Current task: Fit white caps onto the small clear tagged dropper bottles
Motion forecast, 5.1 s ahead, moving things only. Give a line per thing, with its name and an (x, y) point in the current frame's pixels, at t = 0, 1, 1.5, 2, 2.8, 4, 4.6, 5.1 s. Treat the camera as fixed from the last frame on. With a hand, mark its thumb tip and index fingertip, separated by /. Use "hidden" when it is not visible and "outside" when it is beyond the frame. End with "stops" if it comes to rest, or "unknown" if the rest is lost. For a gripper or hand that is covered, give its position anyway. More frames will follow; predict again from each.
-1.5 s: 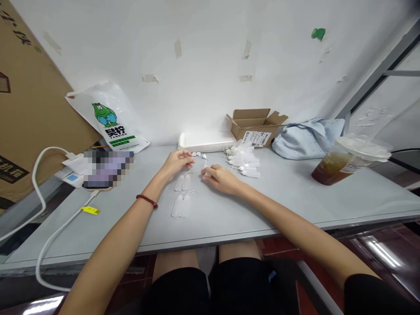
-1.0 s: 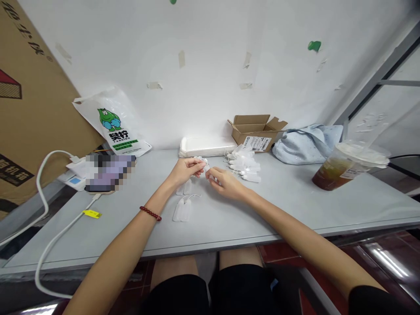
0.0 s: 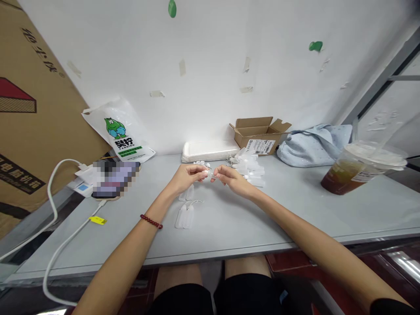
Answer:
small clear dropper bottle: (211, 174) (214, 174) (214, 172) (215, 172) (217, 169) (248, 153) hidden hidden
small white cap: hidden hidden hidden hidden hidden (205, 169) (188, 163) (196, 165)
left hand: (210, 172)/(209, 172) (214, 173)/(212, 176) (211, 167)/(208, 179) (215, 171)/(213, 178) (211, 170)/(211, 174) (203, 169)/(207, 171) (192, 164)/(192, 163) (202, 169)/(200, 166)
right hand: (215, 174)/(214, 176) (217, 170)/(217, 172) (214, 174)/(213, 170) (217, 168)/(220, 178) (221, 163)/(226, 175) (252, 154)/(246, 150) (196, 223)/(188, 214) (195, 227)/(188, 222)

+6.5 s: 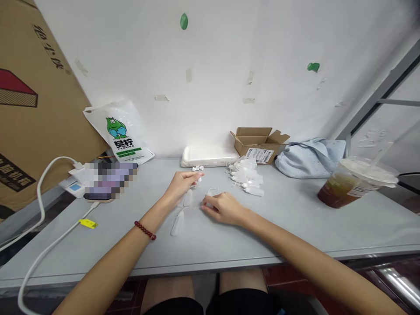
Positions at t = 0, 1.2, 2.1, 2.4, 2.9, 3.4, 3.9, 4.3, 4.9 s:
small clear dropper bottle: (207, 199) (205, 189) (210, 181) stops
small white cap: (200, 178) (203, 180) (203, 174) (204, 176) (207, 177) (210, 182) stops
left hand: (205, 172)/(205, 175) (205, 174)/(207, 179) (206, 172)/(205, 172) (206, 175)/(206, 171) (208, 178)/(208, 175) (214, 182)/(210, 180) (212, 178)/(211, 179) (213, 180)/(210, 189) (209, 181)/(209, 181)
right hand: (204, 208)/(205, 208) (208, 202)/(204, 204) (215, 180)/(211, 182) (217, 177)/(211, 183) (220, 173)/(215, 179) (214, 178)/(215, 185) (216, 176)/(214, 192) stops

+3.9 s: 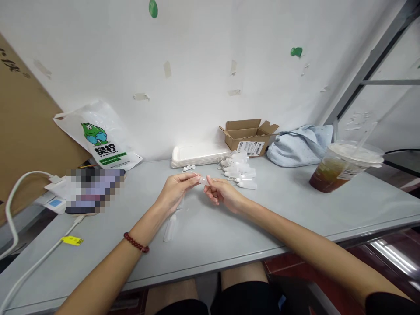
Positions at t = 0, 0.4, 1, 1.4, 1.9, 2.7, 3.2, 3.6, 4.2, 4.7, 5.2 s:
small clear dropper bottle: (205, 182) (204, 181) (204, 182) (203, 181) (203, 179) (206, 178) (213, 181) (239, 159) hidden hidden hidden
small white cap: (185, 169) (185, 169) (185, 169) (185, 169) (185, 169) (185, 169) (185, 169) (183, 168) (183, 172) (177, 174) (177, 172)
left hand: (202, 177)/(202, 179) (203, 179)/(201, 189) (200, 181)/(200, 180) (200, 177)/(200, 183) (201, 176)/(198, 191) (204, 174)/(203, 187) (210, 181)/(202, 194) (186, 171)/(190, 168) (183, 174)/(186, 173) (180, 176)/(177, 173) (183, 175)/(178, 171)
right hand: (205, 175)/(206, 191) (206, 176)/(207, 192) (205, 176)/(208, 194) (205, 177)/(208, 195) (203, 173)/(216, 195) (209, 175)/(206, 179) (210, 170)/(224, 180) (241, 163)/(242, 171) (246, 175)/(246, 172) (248, 177)/(247, 173) (190, 199)/(183, 196)

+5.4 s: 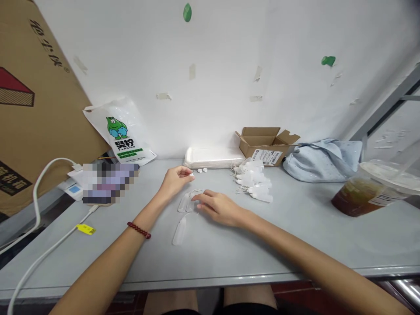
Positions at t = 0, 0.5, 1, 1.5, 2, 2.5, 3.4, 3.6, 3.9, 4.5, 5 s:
small clear dropper bottle: (190, 204) (195, 200) (204, 186) (209, 184) (211, 184) (211, 184) (211, 181) (213, 182) (215, 182) (218, 183) (220, 180)
small white cap: (192, 175) (192, 175) (203, 179) (206, 175) (207, 173) (207, 172) (207, 179) (208, 181) (210, 181) (212, 181) (216, 180)
left hand: (197, 177)/(192, 173) (198, 177)/(193, 173) (204, 179)/(202, 175) (207, 176)/(206, 170) (208, 174)/(206, 174) (209, 173)/(211, 175) (213, 179)/(210, 185) (213, 178)/(213, 184) (215, 181)/(212, 187) (214, 184)/(214, 187) (218, 182)/(215, 187)
right hand: (198, 206)/(191, 201) (196, 204)/(195, 206) (205, 199)/(198, 196) (212, 186)/(209, 188) (213, 183)/(217, 184) (214, 183)/(218, 182) (217, 180)/(218, 189) (217, 180)/(217, 186) (219, 178)/(219, 187) (217, 175)/(232, 186) (220, 171)/(235, 182)

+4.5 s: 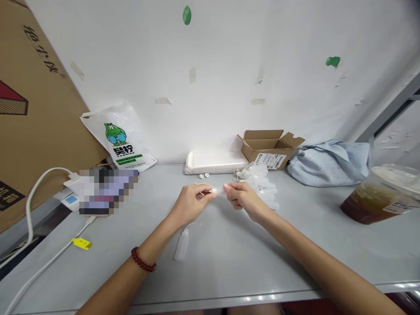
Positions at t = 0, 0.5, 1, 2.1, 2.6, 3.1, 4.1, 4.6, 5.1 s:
small clear dropper bottle: (220, 191) (224, 188) (256, 176) hidden hidden hidden hidden hidden hidden
small clear dropper bottle: (182, 245) (182, 245) (182, 245) (182, 245) (186, 242) (214, 200) (215, 196) (218, 195) (221, 197)
small white cap: (201, 176) (201, 176) (203, 175) (188, 177) (195, 178) (202, 183) (208, 191) (212, 191) (215, 193)
left hand: (217, 194)/(217, 196) (221, 191)/(218, 196) (199, 178)/(207, 176) (191, 178)/(189, 175) (198, 179)/(195, 176) (206, 181)/(207, 184) (211, 191)/(212, 194) (213, 187)/(212, 199) (216, 189)/(213, 204)
right hand: (220, 184)/(236, 195) (223, 179)/(238, 190) (261, 178)/(260, 184) (260, 183)/(257, 182) (179, 274)/(177, 251) (212, 211)/(209, 210) (219, 198)/(223, 198) (223, 194)/(227, 196) (225, 192)/(228, 196)

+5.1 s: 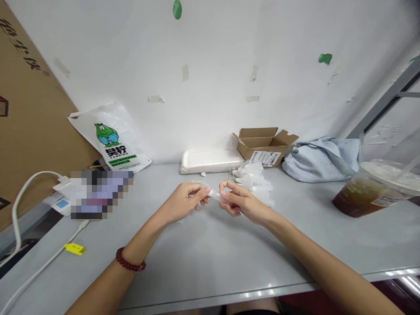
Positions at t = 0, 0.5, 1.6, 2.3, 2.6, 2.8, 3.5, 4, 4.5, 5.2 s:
small clear dropper bottle: (217, 196) (218, 197) (220, 190) (255, 162) (259, 160) hidden hidden hidden hidden hidden
small clear dropper bottle: (182, 213) (182, 213) (182, 213) (182, 213) (182, 213) (182, 213) (182, 213) (181, 212) (206, 198) (217, 198)
small white cap: (211, 192) (212, 195) (214, 190) (249, 161) (252, 157) hidden hidden hidden hidden hidden
small white cap: (203, 174) (203, 174) (203, 174) (199, 175) (197, 175) (196, 175) (184, 178) (179, 176) (201, 193) (212, 198)
left hand: (212, 188)/(209, 203) (216, 191)/(207, 208) (217, 189)/(216, 202) (200, 175)/(202, 179) (199, 176)/(199, 181) (198, 175)/(197, 177) (187, 179)/(186, 178) (182, 176)/(180, 177) (201, 196)/(205, 192) (211, 199)/(217, 202)
right hand: (221, 191)/(224, 194) (220, 190)/(227, 195) (225, 186)/(221, 189) (261, 162)/(256, 158) (263, 161)/(263, 158) (261, 173)/(261, 170) (252, 185)/(249, 171) (174, 221)/(181, 216) (214, 210)/(207, 213) (221, 195)/(222, 199)

